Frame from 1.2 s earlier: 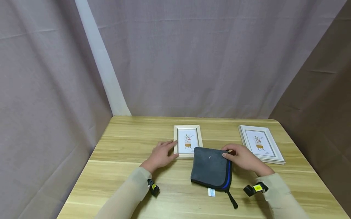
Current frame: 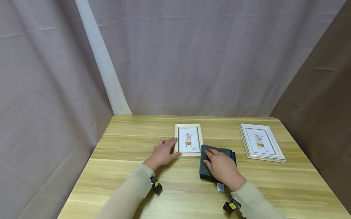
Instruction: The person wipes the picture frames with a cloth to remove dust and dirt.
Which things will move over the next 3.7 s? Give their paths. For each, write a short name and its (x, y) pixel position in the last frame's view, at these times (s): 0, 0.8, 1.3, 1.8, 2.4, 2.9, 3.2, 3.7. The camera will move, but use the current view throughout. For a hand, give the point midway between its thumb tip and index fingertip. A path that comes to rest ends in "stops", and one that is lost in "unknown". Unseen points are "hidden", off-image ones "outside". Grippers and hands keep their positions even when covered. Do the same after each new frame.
folded dark gray cloth with blue trim: (217, 163) (216, 159) (215, 155) (214, 150) (213, 145) (212, 140) (211, 137) (211, 135)
right hand: (210, 156) (209, 151) (208, 147) (207, 144) (206, 140) (205, 134) (205, 132) (204, 129)

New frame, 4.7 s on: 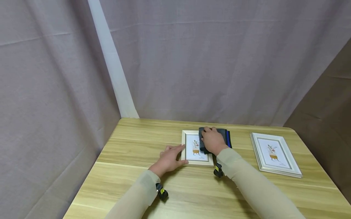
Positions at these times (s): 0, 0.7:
folded dark gray cloth with blue trim: (214, 141) (206, 138)
right hand: (207, 136) (198, 135)

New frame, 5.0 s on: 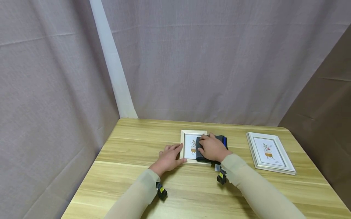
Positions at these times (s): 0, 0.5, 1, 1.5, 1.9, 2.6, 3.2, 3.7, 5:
folded dark gray cloth with blue trim: (212, 149) (212, 152) (212, 156) (212, 158) (209, 158) (209, 157) (208, 152) (207, 147) (205, 145)
right hand: (204, 146) (205, 149) (205, 152) (204, 153) (200, 154) (200, 153) (199, 149) (199, 144) (194, 141)

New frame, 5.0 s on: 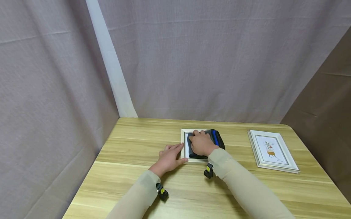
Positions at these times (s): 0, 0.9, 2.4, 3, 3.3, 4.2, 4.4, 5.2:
folded dark gray cloth with blue trim: (206, 144) (204, 143) (204, 154) (206, 159) (207, 162) (212, 165) (214, 165) (224, 167)
right hand: (195, 140) (194, 140) (193, 150) (194, 156) (195, 157) (201, 161) (203, 161) (215, 162)

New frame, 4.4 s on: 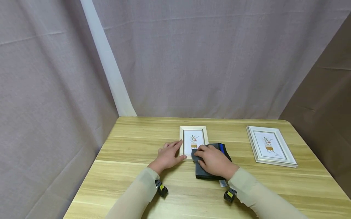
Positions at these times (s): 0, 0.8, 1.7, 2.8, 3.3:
folded dark gray cloth with blue trim: (212, 162) (222, 164) (220, 155) (217, 141) (217, 138)
right hand: (202, 158) (213, 159) (212, 148) (210, 136) (210, 133)

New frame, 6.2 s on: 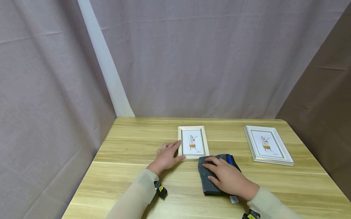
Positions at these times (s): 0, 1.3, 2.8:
folded dark gray cloth with blue trim: (219, 175) (205, 182) (200, 181)
left hand: (189, 147) (189, 148) (195, 163)
right hand: (210, 170) (206, 172) (213, 144)

